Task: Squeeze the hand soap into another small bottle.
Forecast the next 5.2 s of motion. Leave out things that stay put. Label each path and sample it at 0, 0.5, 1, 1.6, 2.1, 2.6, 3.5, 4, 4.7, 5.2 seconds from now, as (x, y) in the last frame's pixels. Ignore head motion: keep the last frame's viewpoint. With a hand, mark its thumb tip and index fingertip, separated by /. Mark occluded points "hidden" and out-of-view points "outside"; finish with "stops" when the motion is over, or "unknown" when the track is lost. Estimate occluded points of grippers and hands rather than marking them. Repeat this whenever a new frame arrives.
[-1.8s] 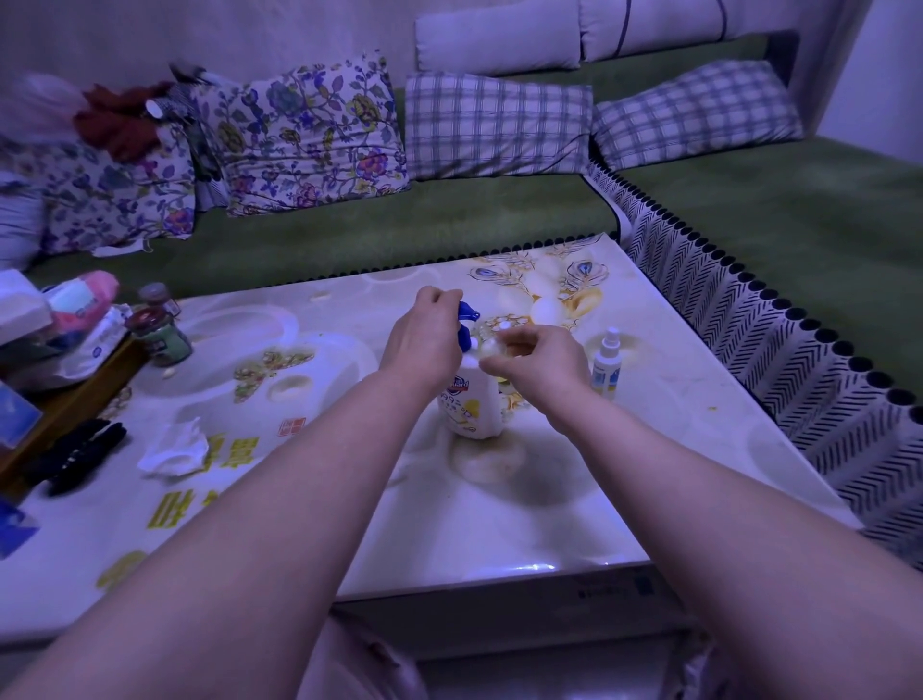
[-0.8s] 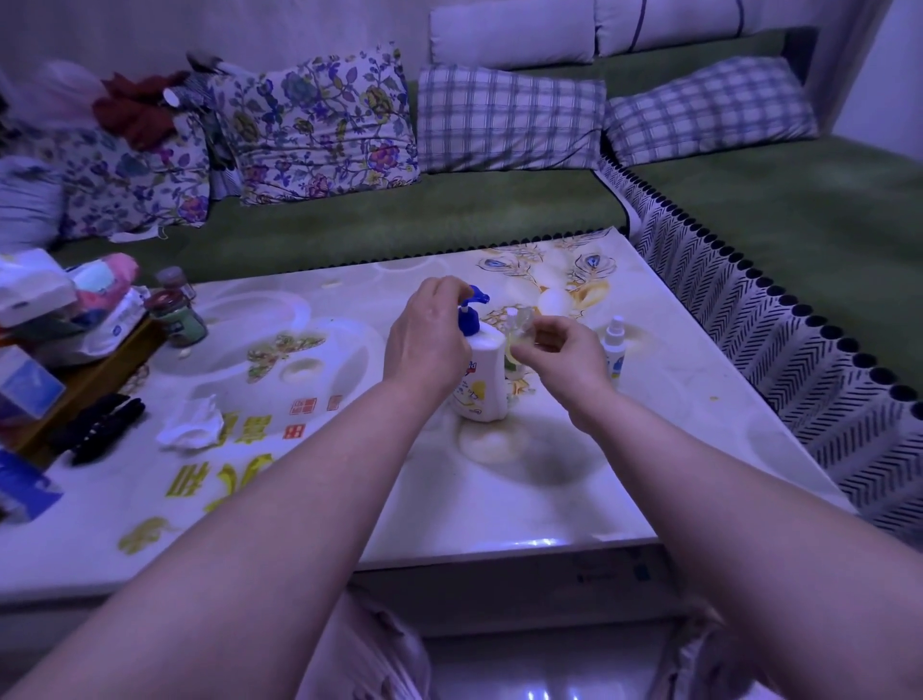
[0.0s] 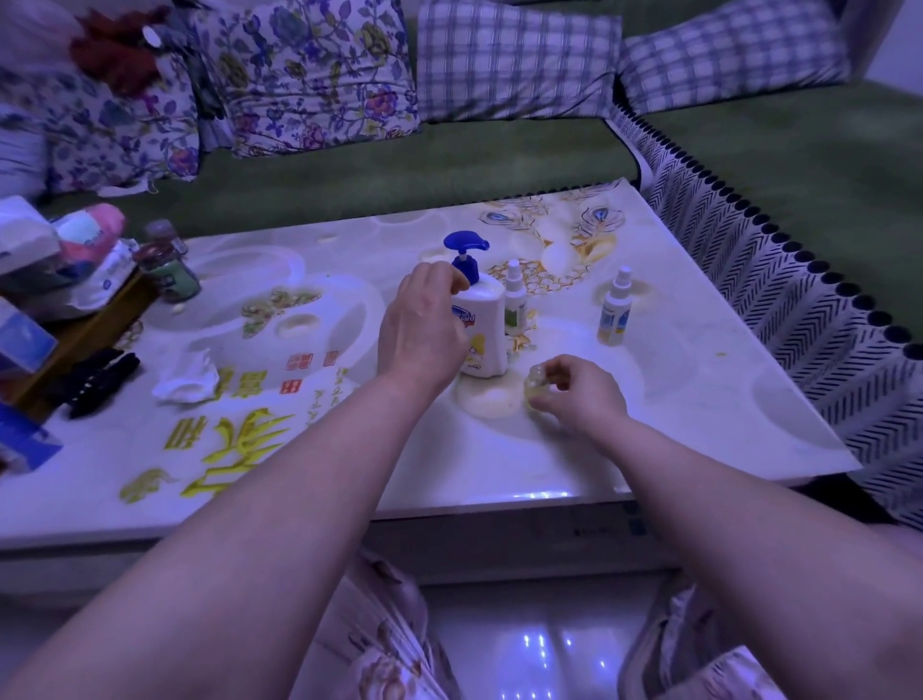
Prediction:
small clear bottle with yellow soap: (537, 385) (536, 386) (542, 383) (510, 282) (501, 274) (499, 270) (498, 274) (497, 272) (520, 284) (537, 365)
left hand: (438, 308)/(456, 281) (449, 316)/(468, 295) (457, 312)/(478, 293) (434, 264)/(455, 212) (441, 259)/(463, 217) (443, 258)/(463, 216) (451, 268)/(469, 232) (452, 271)/(465, 222) (451, 279)/(475, 240) (449, 323)/(470, 298)
right hand: (530, 389)/(536, 375) (530, 392)/(539, 380) (532, 396)/(544, 379) (506, 296)/(511, 272) (493, 287)/(503, 265) (493, 283)/(500, 257) (490, 287)/(500, 267) (487, 284)/(496, 262) (516, 301)/(523, 276) (528, 382)/(537, 363)

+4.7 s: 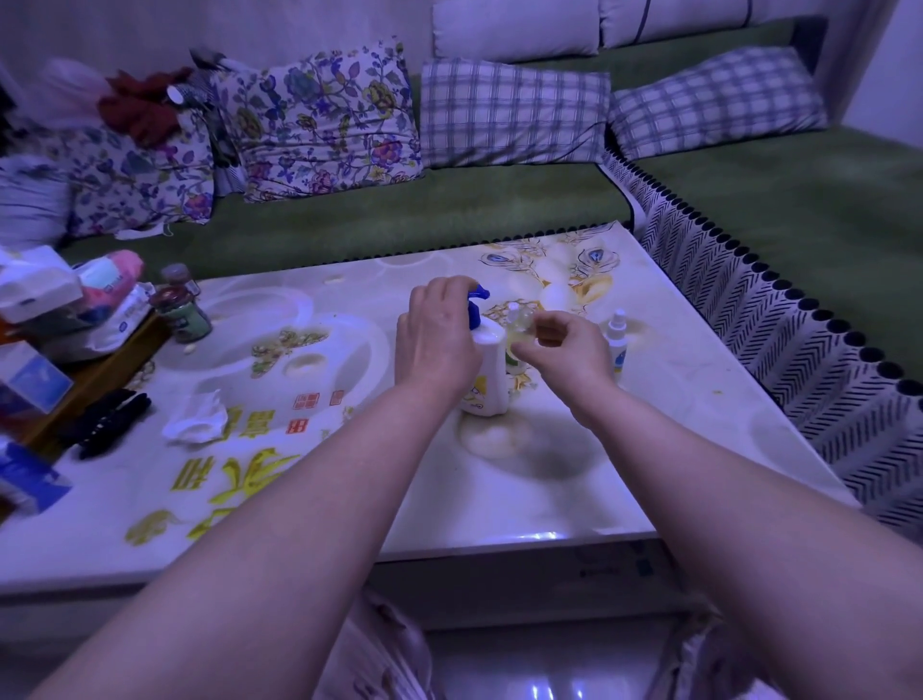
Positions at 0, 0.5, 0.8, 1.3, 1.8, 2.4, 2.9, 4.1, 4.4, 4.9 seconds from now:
small clear bottle with yellow soap: (519, 328) (538, 404) (528, 422) (535, 418) (513, 323) (503, 319) (501, 319) (515, 311) (527, 355) (532, 431)
left hand: (454, 325)/(476, 288) (453, 366)/(473, 342) (458, 376)/(475, 358) (457, 373)/(479, 355) (433, 321)/(453, 273) (443, 307)/(466, 270) (449, 311)/(467, 280) (447, 323)/(469, 281) (447, 334)/(475, 308) (443, 370)/(462, 357)
right hand: (516, 345)/(523, 320) (529, 421)/(538, 402) (524, 431)/(529, 414) (532, 427)/(539, 413) (507, 336)/(515, 313) (497, 329)/(502, 306) (496, 333)/(501, 310) (509, 325)/(516, 306) (522, 373)/(525, 345) (525, 435)/(529, 421)

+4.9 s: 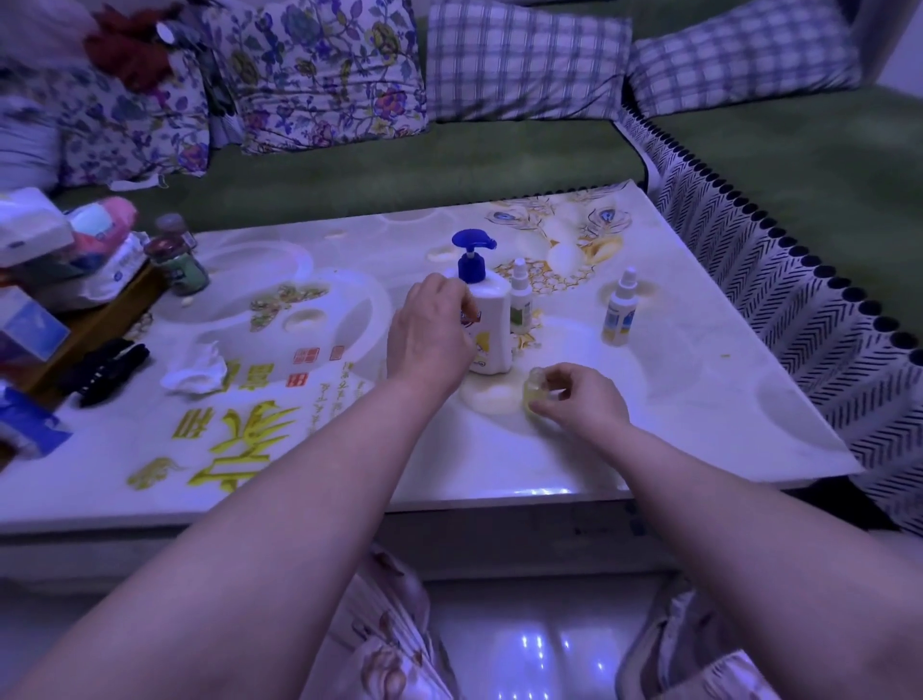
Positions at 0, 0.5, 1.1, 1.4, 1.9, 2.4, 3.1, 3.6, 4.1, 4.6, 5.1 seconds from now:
small clear bottle with yellow soap: (535, 390) (540, 381) (517, 279) (511, 274) (513, 269) (511, 268) (511, 269) (509, 268) (509, 268) (514, 257) (522, 267)
left hand: (447, 322)/(466, 310) (450, 320)/(474, 311) (442, 265)/(472, 228) (446, 261)/(472, 219) (447, 252)/(474, 219) (452, 254)/(474, 220) (451, 271)/(475, 232) (452, 266)/(472, 224) (449, 266)/(471, 224) (448, 284)/(467, 198) (445, 284)/(450, 201)
right hand: (528, 393)/(532, 379) (533, 388)/(540, 372) (510, 292)/(518, 266) (505, 287)/(508, 258) (505, 284)/(507, 254) (504, 280)/(506, 250) (504, 284)/(505, 253) (502, 283)/(506, 253) (502, 286)/(506, 258) (507, 271)/(513, 248) (517, 280)/(519, 258)

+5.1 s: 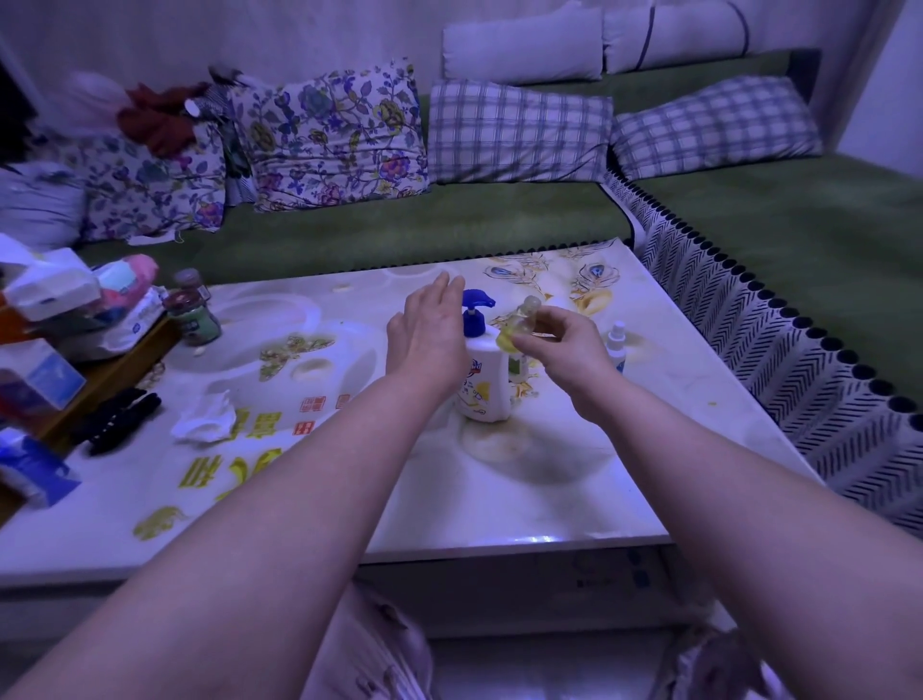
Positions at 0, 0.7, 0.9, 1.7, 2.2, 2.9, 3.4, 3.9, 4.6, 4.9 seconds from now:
left hand: (448, 341)/(453, 267) (448, 335)/(469, 282) (450, 331)/(471, 280) (451, 321)/(473, 288) (455, 330)/(478, 290) (453, 339)/(472, 279) (457, 339)/(470, 274) (453, 344)/(469, 276) (451, 337)/(470, 280) (452, 332)/(471, 282)
right hand: (513, 337)/(515, 317) (511, 347)/(515, 324) (508, 347)/(510, 320) (507, 332)/(505, 303) (506, 339)/(506, 311) (504, 332)/(509, 316) (508, 329)/(521, 293) (517, 330)/(522, 298) (524, 340)/(523, 313) (518, 339)/(521, 310)

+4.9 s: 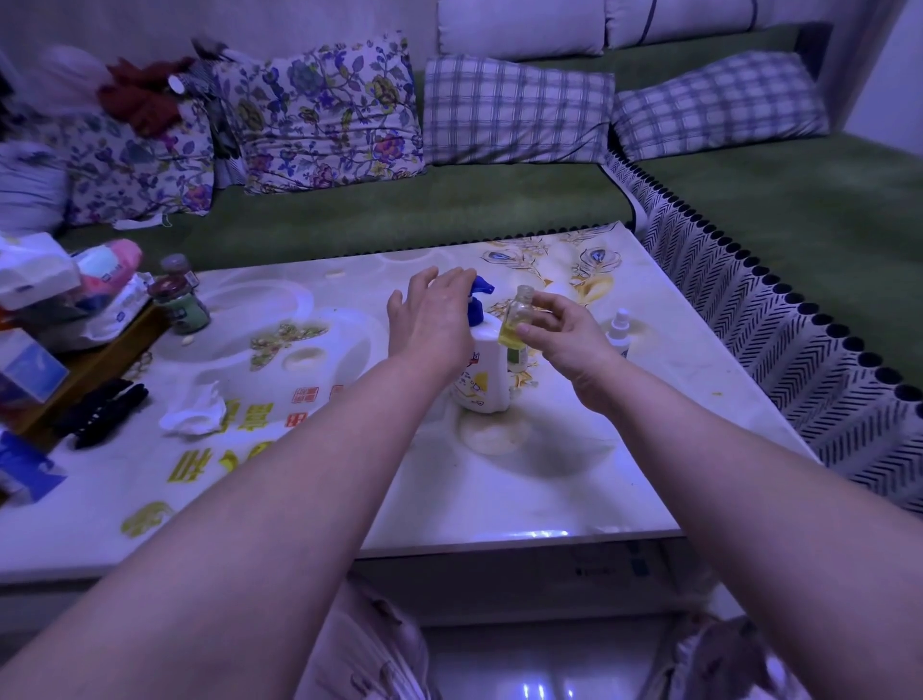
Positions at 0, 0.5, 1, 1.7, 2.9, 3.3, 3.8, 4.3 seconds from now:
small clear bottle with yellow soap: (516, 318) (527, 327) (534, 375) (535, 423) (519, 336) (513, 316) (511, 309) (515, 308)
left hand: (449, 321)/(469, 268) (451, 329)/(466, 259) (441, 345)/(447, 287) (443, 381)/(462, 386) (443, 310)/(462, 268) (441, 305)/(469, 265) (442, 303)/(468, 261) (447, 311)/(472, 278)
right hand: (518, 328)/(521, 297) (519, 344)/(529, 310) (526, 390)/(533, 357) (534, 418)/(538, 393) (512, 349)/(524, 303) (506, 330)/(526, 281) (508, 323)/(522, 272) (516, 322)/(524, 269)

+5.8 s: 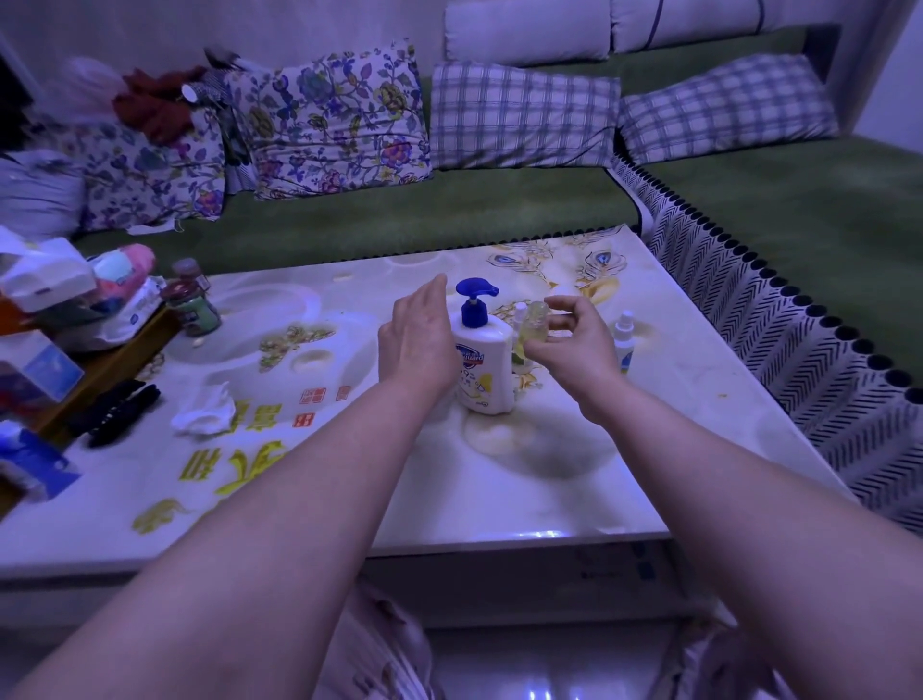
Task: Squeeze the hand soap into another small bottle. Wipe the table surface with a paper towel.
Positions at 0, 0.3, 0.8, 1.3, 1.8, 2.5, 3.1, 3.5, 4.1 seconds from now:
small clear bottle with yellow soap: (534, 326) (504, 341) (364, 373) (309, 380) (356, 381) (497, 389) (530, 380) (525, 377) (522, 378)
crumpled white paper towel: (203, 413) (203, 413) (203, 413) (203, 413) (333, 386) (468, 372) (497, 378) (502, 372) (498, 365)
left hand: (429, 339)/(434, 268) (400, 371)/(419, 330) (267, 437)/(272, 407) (213, 428)/(218, 395) (311, 379)/(314, 385) (447, 385)/(466, 373) (488, 384)/(503, 365) (511, 365)/(517, 362) (499, 351)/(503, 350)
right hand: (526, 336)/(544, 300) (495, 340)/(510, 320) (358, 381)/(368, 346) (299, 372)/(313, 356) (352, 390)/(359, 358) (484, 402)/(504, 365) (520, 390)/(541, 344) (517, 390)/(538, 340) (516, 394)/(532, 346)

